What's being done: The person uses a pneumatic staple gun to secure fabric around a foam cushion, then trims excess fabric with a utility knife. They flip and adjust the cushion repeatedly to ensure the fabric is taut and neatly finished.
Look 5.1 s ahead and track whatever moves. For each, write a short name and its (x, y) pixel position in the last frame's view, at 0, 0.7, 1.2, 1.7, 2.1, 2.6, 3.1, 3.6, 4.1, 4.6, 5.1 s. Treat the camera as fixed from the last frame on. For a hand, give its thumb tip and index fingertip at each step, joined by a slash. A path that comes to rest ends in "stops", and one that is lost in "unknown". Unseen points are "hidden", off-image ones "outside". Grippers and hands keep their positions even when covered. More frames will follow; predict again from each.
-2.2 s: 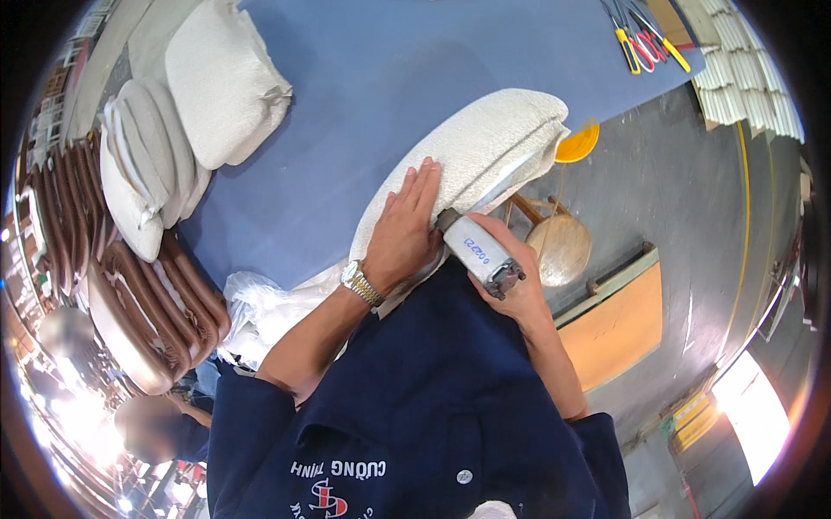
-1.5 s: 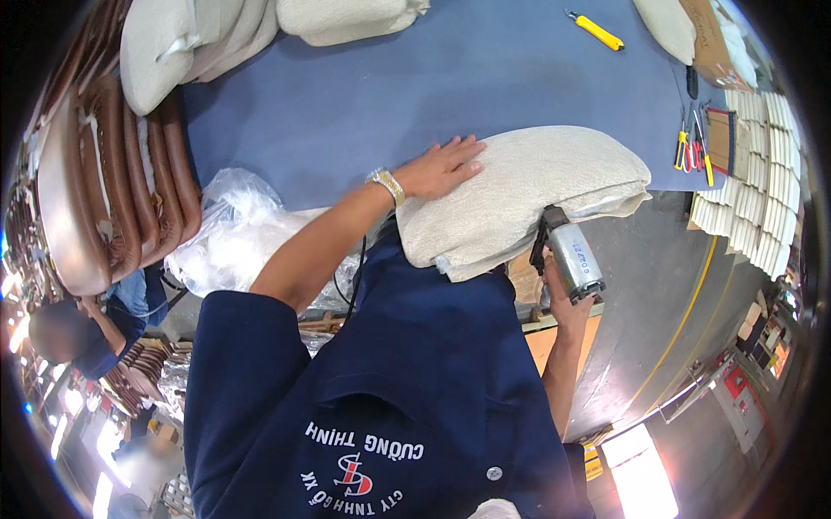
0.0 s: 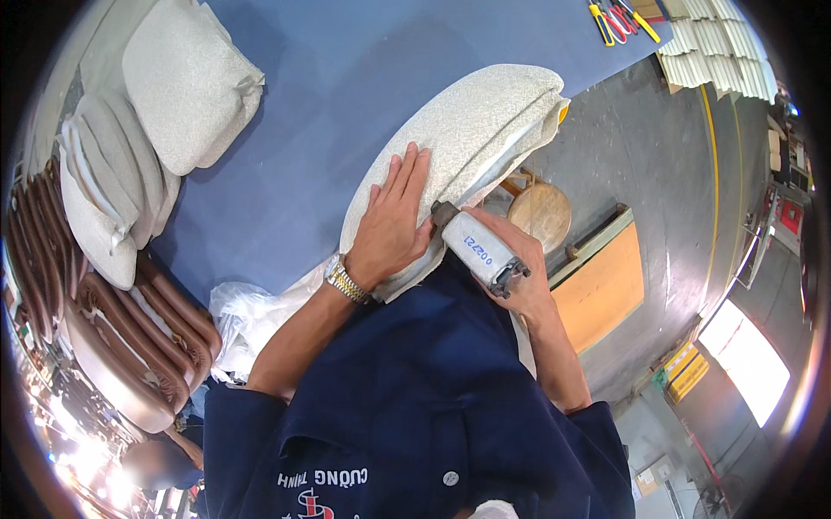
gray pneumatic staple gun: (479, 248) (474, 232) (470, 247) (469, 247) (464, 250) (462, 247) (456, 259) (452, 263) (452, 263) (444, 271) (439, 278)
left hand: (426, 221)/(423, 150) (427, 221)/(407, 155) (419, 225)/(409, 155) (417, 224)/(409, 154) (413, 228)/(410, 156) (421, 232)/(397, 161) (414, 234)/(399, 167) (409, 237)/(399, 167) (409, 241)/(394, 167) (404, 241)/(393, 170) (411, 251)/(399, 174)
right hand: (470, 262)/(470, 211) (467, 250)/(466, 199) (461, 263)/(462, 209) (461, 262)/(460, 209) (455, 267)/(451, 218) (453, 261)/(454, 216) (449, 272)/(449, 222) (446, 277)/(442, 229) (443, 273)/(443, 228) (436, 284)/(435, 234) (434, 293)/(432, 244)

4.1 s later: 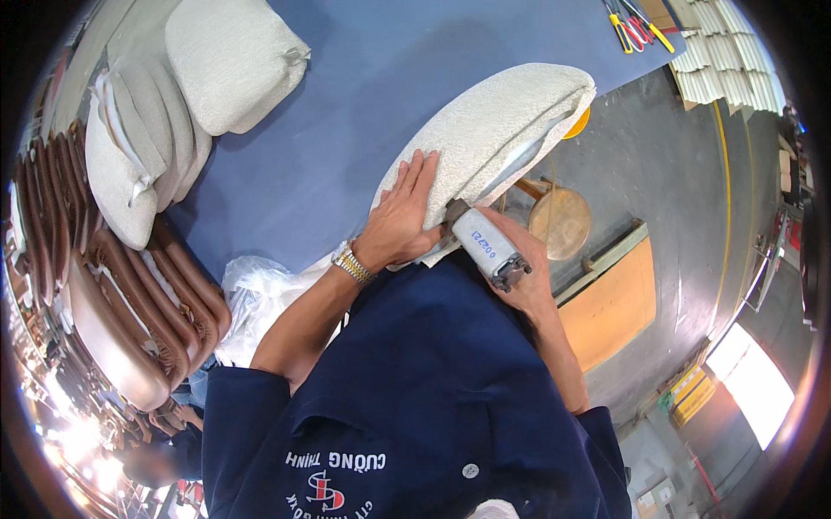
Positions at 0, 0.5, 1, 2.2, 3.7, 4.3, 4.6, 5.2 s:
beige fabric-covered cushion: (483, 140) (483, 142) (485, 143) (473, 150) (472, 145) (452, 160) (396, 128) (396, 133)
gray pneumatic staple gun: (487, 244) (478, 253) (473, 259) (470, 261) (445, 278) (494, 260) (591, 152) (484, 120)
left hand: (441, 227)/(432, 152) (436, 226)/(432, 154) (442, 237)/(437, 158) (405, 259)/(427, 201) (416, 252)/(400, 198) (380, 210)/(389, 189) (355, 198)/(336, 192) (383, 213)/(347, 210)
right hand: (476, 255)/(480, 207) (469, 266)/(471, 215) (467, 275)/(467, 225) (460, 275)/(458, 228) (438, 293)/(436, 241) (486, 279)/(473, 232) (583, 177)/(571, 134) (491, 133)/(456, 103)

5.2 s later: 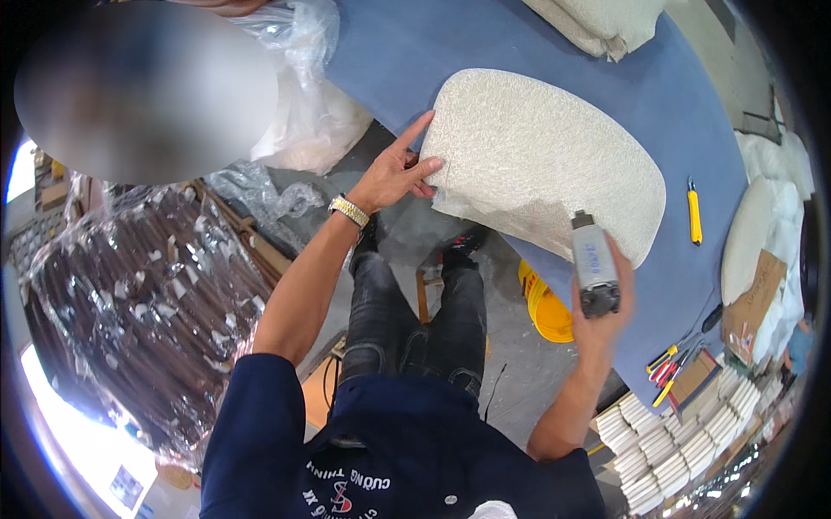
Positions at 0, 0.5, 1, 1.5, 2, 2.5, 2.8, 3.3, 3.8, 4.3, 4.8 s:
beige fabric-covered cushion: (539, 162) (544, 167) stops
gray pneumatic staple gun: (593, 263) (644, 164) (596, 249) (517, 265) (509, 265) (507, 264) (509, 262) (525, 269) (513, 263) (512, 262) (517, 272)
left hand: (441, 164)/(427, 119) (479, 187)/(458, 132) (487, 195)/(467, 122) (492, 197)/(472, 124) stops
right hand: (578, 273)/(607, 231) (636, 185)/(662, 152) (569, 269)/(593, 242) (508, 289)/(523, 248) (502, 284)/(518, 246) (503, 290)/(515, 241) (510, 290)/(517, 236) (514, 294)/(526, 248) (510, 282)/(522, 243) (508, 280)/(518, 242) (510, 293)/(521, 250)

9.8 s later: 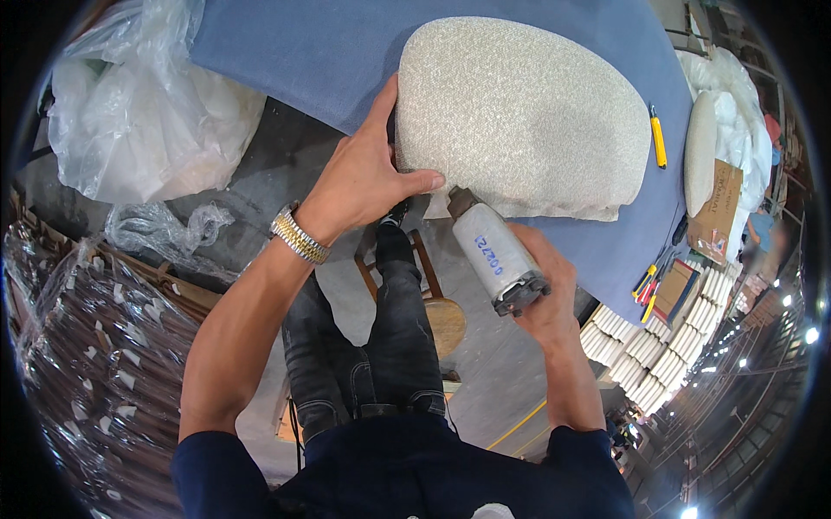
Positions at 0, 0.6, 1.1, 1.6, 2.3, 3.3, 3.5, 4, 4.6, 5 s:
gray pneumatic staple gun: (495, 249) (474, 253) (475, 250) (472, 258) (468, 265) (649, 286) (638, 277) (649, 234) (660, 234) (641, 252)
left hand: (441, 184)/(398, 77) (442, 182)/(400, 78) (442, 180)/(401, 75) (443, 180)/(397, 74) (443, 187)/(398, 79) (421, 175)/(371, 114) (417, 175)/(362, 112) (404, 145)/(358, 122) (361, 136)/(335, 116) (382, 179)/(351, 149)
right hand: (492, 272)/(502, 227) (488, 271)/(498, 223) (488, 279)/(493, 219) (491, 277)/(501, 226) (489, 284)/(493, 226) (604, 287)/(615, 278) (592, 282)/(600, 276) (612, 237)/(641, 220) (605, 239)/(628, 229) (615, 279)/(622, 281)

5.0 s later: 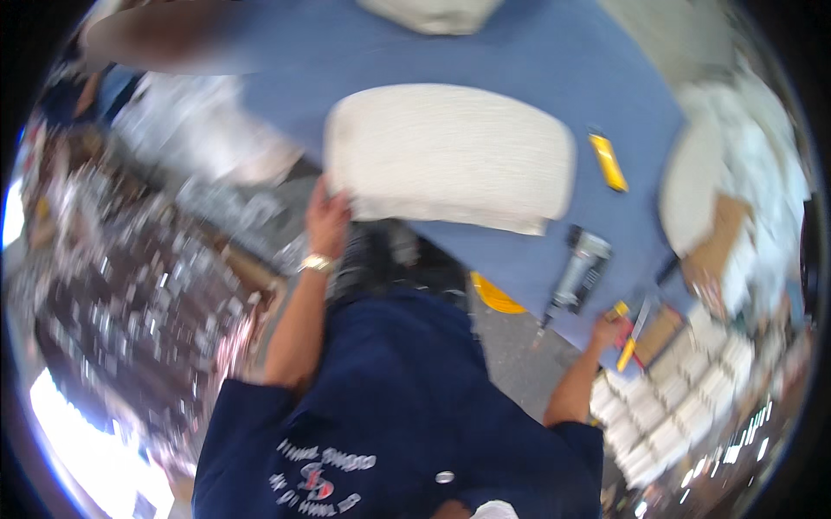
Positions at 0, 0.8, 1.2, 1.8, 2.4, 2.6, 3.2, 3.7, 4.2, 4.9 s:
yellow and blue handled staple remover: (621, 310) (390, 230) (380, 224) (359, 223) (378, 223) (391, 220) (399, 212) (394, 214) (397, 217) (285, 271)
left hand: (345, 191)/(332, 171) (370, 195)/(344, 170) (372, 192)/(347, 169) (372, 191)/(348, 168) (372, 192)/(351, 169) (371, 191)/(349, 169) (371, 190)/(350, 167) (369, 189)/(348, 166) (367, 190)/(347, 168) (338, 167)/(351, 172)
right hand: (603, 312)/(612, 316) (431, 237)/(418, 212) (433, 229)/(408, 211) (419, 226)/(394, 209) (426, 223)/(402, 205) (434, 224)/(411, 203) (439, 221)/(419, 208) (434, 221)/(417, 204) (421, 214)/(431, 219) (325, 262)/(320, 237)

